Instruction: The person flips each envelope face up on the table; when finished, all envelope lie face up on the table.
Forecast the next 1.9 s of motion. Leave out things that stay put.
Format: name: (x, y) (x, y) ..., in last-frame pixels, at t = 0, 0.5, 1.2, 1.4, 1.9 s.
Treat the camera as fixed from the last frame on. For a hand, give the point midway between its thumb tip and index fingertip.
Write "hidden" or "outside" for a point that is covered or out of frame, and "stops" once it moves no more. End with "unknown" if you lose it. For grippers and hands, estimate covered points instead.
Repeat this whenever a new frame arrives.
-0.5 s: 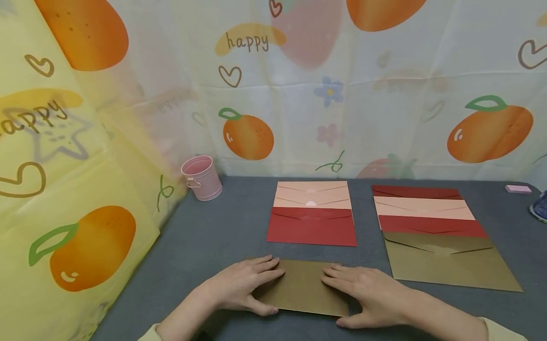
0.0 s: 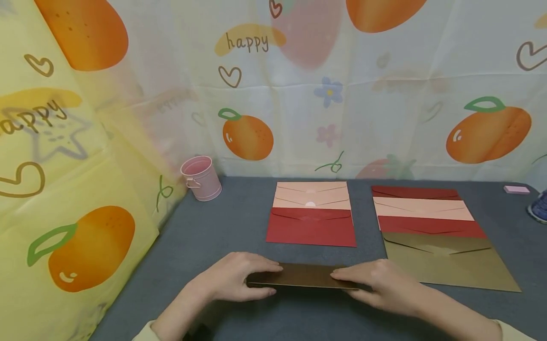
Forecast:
small gold envelope: (304, 277) (312, 257) (314, 250) (313, 244) hidden
left hand: (273, 280) (261, 257) (264, 255) (263, 249) unknown
right hand: (332, 283) (349, 262) (352, 261) (352, 256) unknown

